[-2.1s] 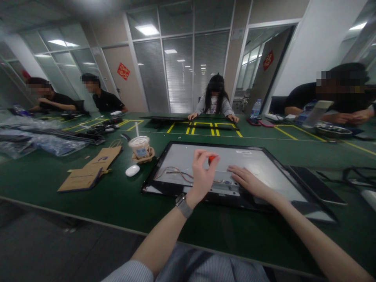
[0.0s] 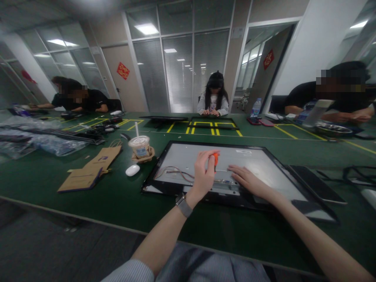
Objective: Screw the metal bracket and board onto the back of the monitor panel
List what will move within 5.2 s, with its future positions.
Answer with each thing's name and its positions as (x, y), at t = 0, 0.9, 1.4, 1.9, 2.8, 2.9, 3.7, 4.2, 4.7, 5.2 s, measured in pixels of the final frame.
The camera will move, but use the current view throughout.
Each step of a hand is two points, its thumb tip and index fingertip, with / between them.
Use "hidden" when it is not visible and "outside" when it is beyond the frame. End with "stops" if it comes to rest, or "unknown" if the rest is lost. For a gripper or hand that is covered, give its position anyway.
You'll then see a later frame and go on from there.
left hand: (213, 156)/(220, 153) (213, 155)/(220, 152) (220, 158)/(220, 155) (221, 158)/(212, 157) (215, 157)/(222, 153) (217, 157)/(223, 154) (220, 158)/(220, 156) (211, 155)/(219, 153) (222, 160)/(221, 157) (218, 157)/(222, 157)

